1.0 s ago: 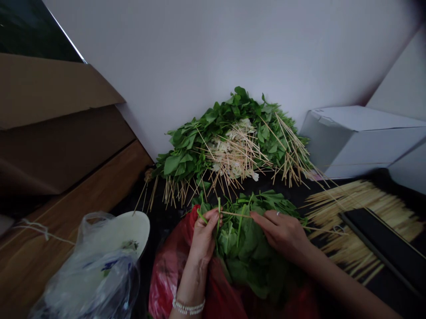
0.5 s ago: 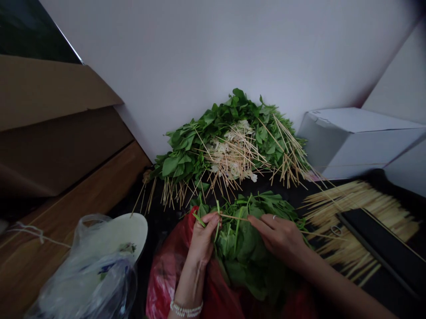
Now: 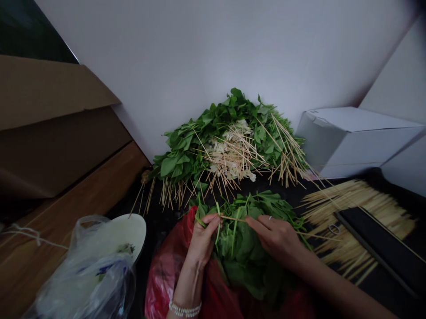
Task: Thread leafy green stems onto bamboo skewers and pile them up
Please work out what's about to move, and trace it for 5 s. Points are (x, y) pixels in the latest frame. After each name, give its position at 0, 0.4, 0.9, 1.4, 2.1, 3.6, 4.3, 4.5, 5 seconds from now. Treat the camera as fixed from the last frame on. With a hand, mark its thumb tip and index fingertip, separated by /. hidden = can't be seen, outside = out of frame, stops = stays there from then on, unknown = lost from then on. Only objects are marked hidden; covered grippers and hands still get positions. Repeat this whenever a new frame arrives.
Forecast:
bamboo skewer threaded with greens: (242, 220) (244, 212) (245, 210) (242, 217) (243, 217) (242, 220) (241, 223) (242, 220) (266, 199)
thin leafy green stem: (218, 222) (233, 220) (235, 219) (234, 224) (234, 223) (234, 224) hidden hidden hidden
short leafy green stem: hidden hidden (217, 215) (218, 215) (216, 221) (220, 221) (230, 225) (231, 224) hidden
left hand: (224, 220)/(223, 218) (214, 212)/(220, 205) (223, 219)/(220, 204) (223, 216)/(224, 208) (219, 214)/(219, 208) (221, 218)/(221, 220) (230, 223)/(229, 225) (225, 220)/(224, 218) (207, 216)/(203, 205)
right hand: (256, 227)/(245, 221) (257, 219)/(248, 214) (259, 218)/(249, 212) (256, 223)/(246, 218) (257, 223)/(247, 217) (257, 225)/(247, 219) (257, 227)/(244, 223) (258, 224)/(247, 219) (275, 208)/(264, 203)

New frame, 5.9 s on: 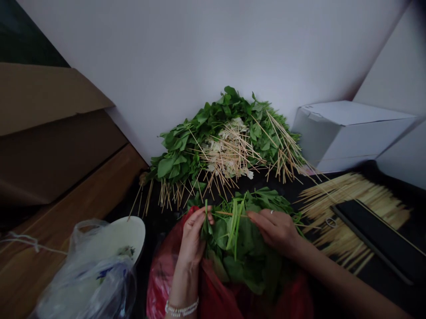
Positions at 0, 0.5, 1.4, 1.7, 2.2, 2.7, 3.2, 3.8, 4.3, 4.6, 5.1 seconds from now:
bamboo skewer threaded with greens: (245, 215) (242, 218) (241, 219) (241, 220) (241, 221) (254, 202) (284, 186) (276, 185) (259, 200) (245, 213) (245, 215)
green stem with long leaf: (206, 220) (212, 223) (215, 231) (217, 232) (218, 233) (228, 216) (243, 206) (233, 202) (223, 245) (211, 249) (212, 254)
small leafy green sprig: hidden hidden hidden hidden hidden hidden hidden (221, 225) (209, 209) (210, 210) (213, 222)
left hand: (206, 213)/(208, 208) (212, 216)/(211, 210) (216, 219)/(213, 215) (217, 220)/(215, 218) (219, 221)/(216, 220) (209, 213)/(211, 209) (250, 241)/(252, 226) (231, 238)/(247, 218) (205, 216)/(212, 204) (196, 206)/(210, 205) (214, 215)/(210, 206)
right hand: (257, 220)/(248, 216) (257, 221)/(245, 217) (256, 223)/(244, 218) (257, 223)/(245, 219) (256, 224)/(245, 221) (265, 209)/(258, 207) (284, 194)/(277, 192) (282, 193)/(275, 192) (269, 208)/(261, 204) (258, 218)/(249, 218) (258, 220)/(248, 218)

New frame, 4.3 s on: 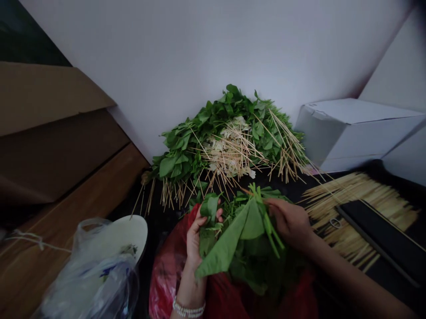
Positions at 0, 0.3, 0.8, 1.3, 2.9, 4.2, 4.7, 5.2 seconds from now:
bamboo skewer threaded with greens: (261, 199) (247, 213) (247, 215) (247, 216) (247, 214) (276, 195) (256, 212) (251, 217)
green stem with long leaf: (225, 245) (213, 248) (214, 254) (213, 255) (221, 254) (239, 247) (219, 264) (218, 265)
small leafy green sprig: (210, 208) (212, 209) (215, 222) (215, 223) (229, 224) (256, 203) (235, 225) (235, 228)
left hand: (206, 216)/(213, 204) (197, 206)/(212, 205) (215, 215)/(212, 206) (215, 215)/(214, 211) (222, 216)/(222, 214) unknown
right hand: (272, 208)/(263, 204) (261, 218)/(251, 218) (260, 220)/(250, 218) (259, 221)/(250, 218) (263, 217)/(252, 214) (283, 202)/(274, 200) (267, 217)/(259, 216) (264, 221)/(255, 219)

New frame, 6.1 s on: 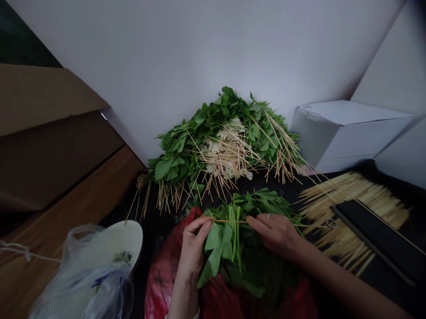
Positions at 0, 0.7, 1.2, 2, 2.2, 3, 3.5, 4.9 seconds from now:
bamboo skewer threaded with greens: (243, 222) (243, 222) (243, 222) (243, 224) (243, 224) (240, 205) (269, 150) (191, 140)
green stem with long leaf: (212, 263) (213, 263) (213, 263) (213, 266) (213, 266) (210, 256) (207, 193) hidden
green sprig with oval leaf: (214, 235) (216, 234) (216, 234) (218, 237) (218, 237) (196, 225) (216, 150) hidden
left hand: (212, 222)/(211, 221) (216, 221)/(215, 222) (217, 221)/(215, 222) (221, 224)/(218, 224) (222, 225)/(220, 225) unknown
right hand: (261, 225)/(247, 221) (261, 226)/(246, 221) (261, 225)/(246, 221) (261, 227)/(246, 223) (261, 227)/(245, 224) (268, 205)/(259, 202) (292, 186)/(283, 185) (188, 147)/(192, 142)

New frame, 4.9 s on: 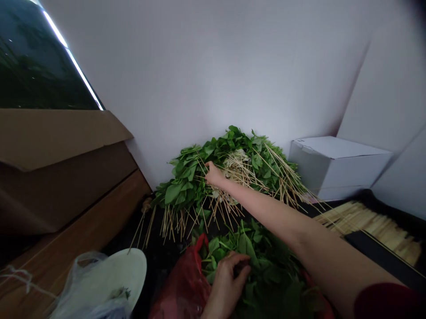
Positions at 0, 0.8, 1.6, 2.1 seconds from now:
right hand: (200, 173)/(202, 169) (319, 210)/(320, 216) (316, 227)/(310, 227) (297, 224)/(294, 224)

